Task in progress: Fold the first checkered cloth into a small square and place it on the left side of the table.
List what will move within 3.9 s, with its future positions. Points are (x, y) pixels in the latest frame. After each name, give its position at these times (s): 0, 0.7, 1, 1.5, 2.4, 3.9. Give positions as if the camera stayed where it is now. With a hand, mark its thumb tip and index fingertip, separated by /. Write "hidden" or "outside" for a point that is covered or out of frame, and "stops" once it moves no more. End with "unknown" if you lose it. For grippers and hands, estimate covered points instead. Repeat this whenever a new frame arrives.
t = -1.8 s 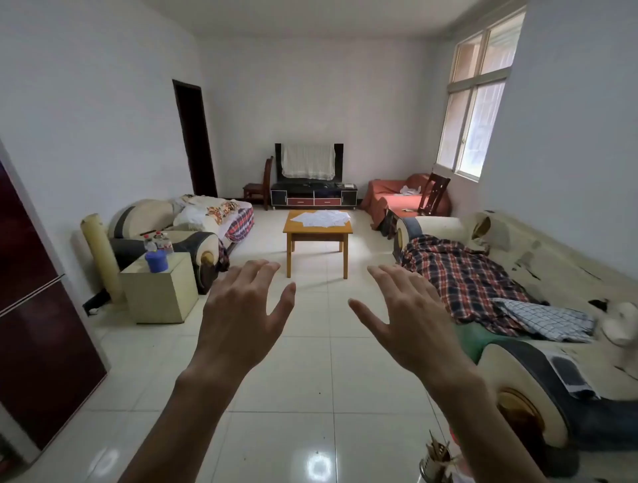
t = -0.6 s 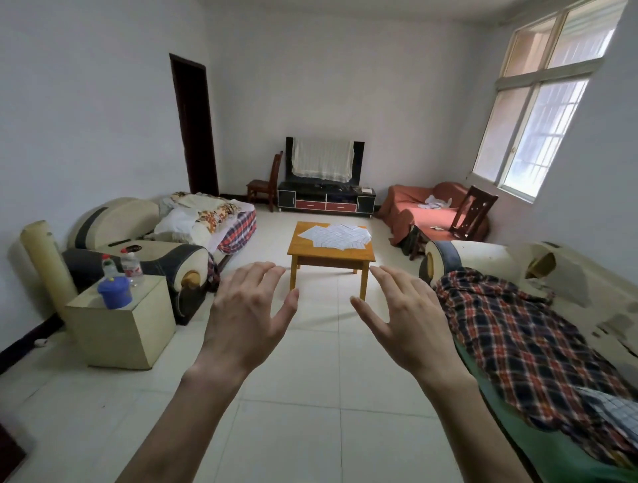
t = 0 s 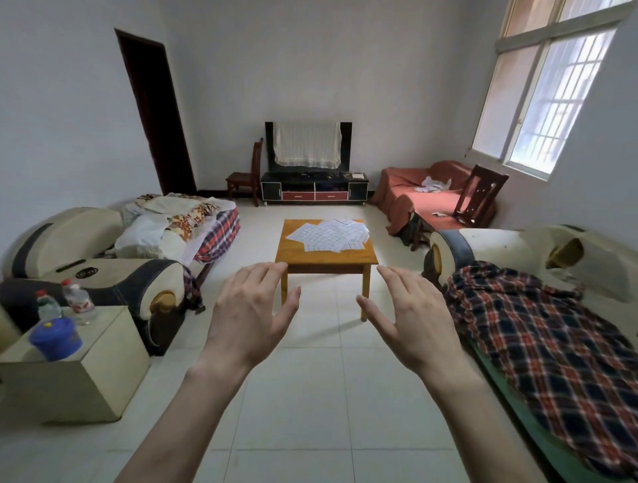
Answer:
left hand: (296, 288)/(283, 268) (314, 198)/(305, 194) (311, 189)/(306, 187) (315, 176)/(312, 175) (327, 180)/(324, 182) (335, 234)/(333, 231)
right hand: (363, 295)/(381, 269) (350, 205)/(359, 198) (340, 193)/(349, 188) (336, 178)/(345, 177) (341, 183)/(347, 182) (340, 231)/(348, 229)

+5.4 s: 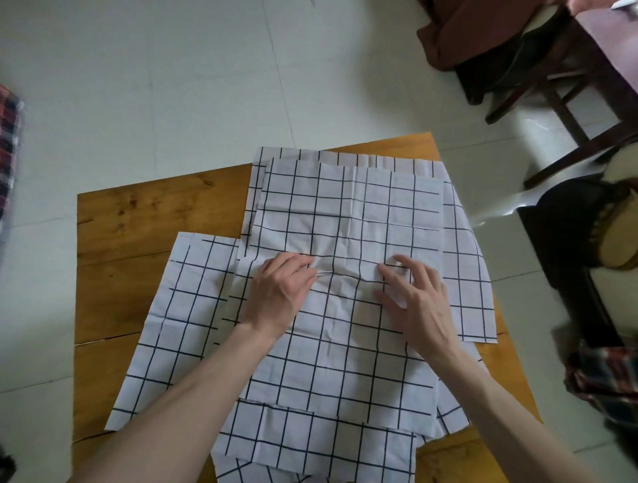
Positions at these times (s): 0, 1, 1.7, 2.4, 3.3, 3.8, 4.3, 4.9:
white checkered cloth: (342, 284) (337, 252) (344, 254) (345, 278) stops
left hand: (310, 280)/(311, 270) (275, 234)/(273, 226) (249, 309)/(278, 302) (312, 372)/(309, 326) (319, 384)/(312, 336) (367, 382)/(361, 333) (364, 376)/(357, 332) (366, 376)/(358, 331)
right hand: (380, 292)/(382, 270) (418, 220)/(413, 218) (433, 312)/(423, 300) (360, 367)/(362, 325) (412, 372)/(429, 329) (382, 361)/(390, 320) (428, 354)/(433, 319) (445, 315)/(448, 321)

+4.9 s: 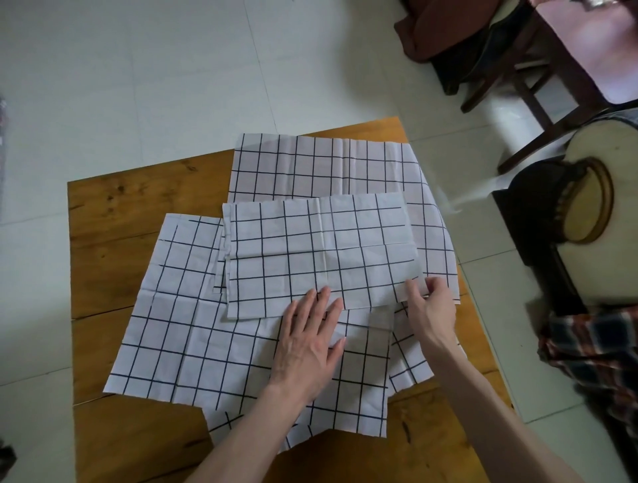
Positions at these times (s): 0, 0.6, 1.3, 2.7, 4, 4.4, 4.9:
white checkered cloth: (323, 254) (282, 247) (274, 254) (277, 240) (284, 234) stops
left hand: (341, 336)/(334, 298) (273, 287)/(281, 279) (238, 287)/(247, 289) (302, 342)/(297, 308) (301, 327)/(282, 292) (311, 318)/(294, 285) (308, 321)/(293, 286)
right hand: (410, 279)/(414, 285) (289, 277)/(299, 255) (246, 311)/(254, 284) (339, 278)/(323, 257) (348, 267)/(354, 234) (318, 310)/(307, 277) (342, 260)/(350, 228)

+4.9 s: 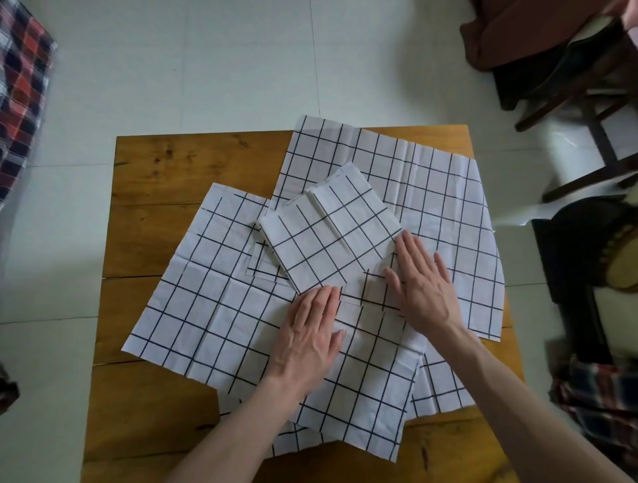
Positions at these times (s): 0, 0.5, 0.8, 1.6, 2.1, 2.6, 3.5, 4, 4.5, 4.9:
white checkered cloth: (332, 229) (331, 230) (332, 228) (312, 242) (301, 242) (302, 249) (307, 253) stops
left hand: (341, 325)/(330, 285) (337, 326)/(330, 293) (314, 301)/(333, 276) (324, 298)/(307, 268) (296, 313)/(291, 268) (274, 310)/(290, 272) (277, 301)/(290, 249) (289, 298)/(283, 255) (307, 336)/(302, 290) (315, 329)/(300, 287)
right hand: (388, 269)/(399, 236) (389, 258)/(404, 233) (383, 240)/(405, 220) (339, 272)/(329, 254) (303, 288)/(300, 266) (330, 243)/(343, 219) (329, 272)/(334, 282) (343, 276)/(349, 247) (320, 321)/(310, 285) (319, 323)/(318, 279)

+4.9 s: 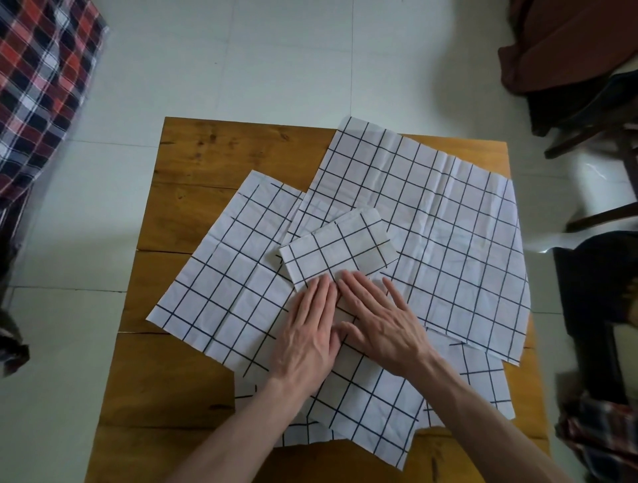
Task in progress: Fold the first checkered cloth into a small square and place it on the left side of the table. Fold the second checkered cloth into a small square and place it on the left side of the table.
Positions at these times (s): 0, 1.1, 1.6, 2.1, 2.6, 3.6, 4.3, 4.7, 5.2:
white checkered cloth: (339, 250) (335, 255) (343, 261) (343, 279) (340, 372) outside outside outside outside
left hand: (337, 325)/(326, 282) (314, 283)/(282, 273) (303, 283)/(297, 270) (291, 277)/(303, 287) (285, 367)/(291, 381) outside outside/(112, 472) outside/(161, 472) (259, 444)/(255, 413)
right hand: (342, 320)/(345, 277) (366, 271)/(390, 242) (371, 286)/(382, 272) (376, 280)/(387, 303) (379, 384)/(377, 393) outside outside outside (342, 434)/(347, 423)

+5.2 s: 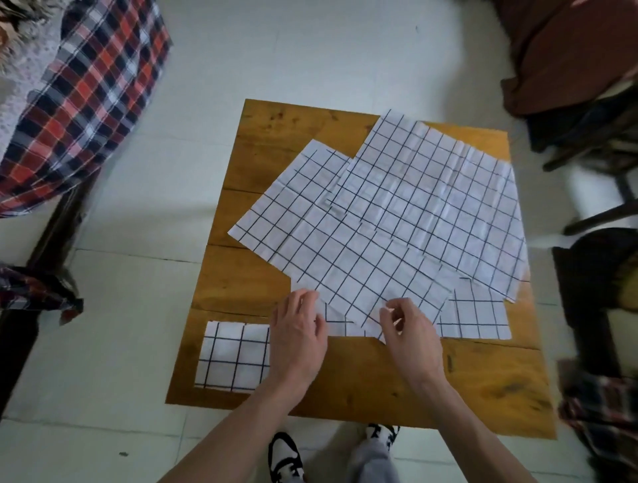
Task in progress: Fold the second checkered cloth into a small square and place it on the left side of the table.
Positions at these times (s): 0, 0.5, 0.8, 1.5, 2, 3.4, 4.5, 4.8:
white checkered cloth: (433, 201) (433, 201) (433, 201) (437, 211) (442, 220) (399, 234) (414, 226) (423, 197)
left hand: (320, 315)/(317, 294) (391, 272)/(386, 255) (416, 260)/(404, 235) (415, 258)/(405, 242) (420, 235)/(405, 233) (367, 233)/(365, 207) (367, 191)/(374, 181) (372, 157)/(376, 152)
right hand: (384, 307)/(386, 305) (450, 260)/(463, 242) (445, 264)/(463, 238) (450, 260)/(449, 263) (427, 257)/(429, 237) (466, 223)/(464, 200) (497, 197)/(490, 196) (526, 167)/(520, 166)

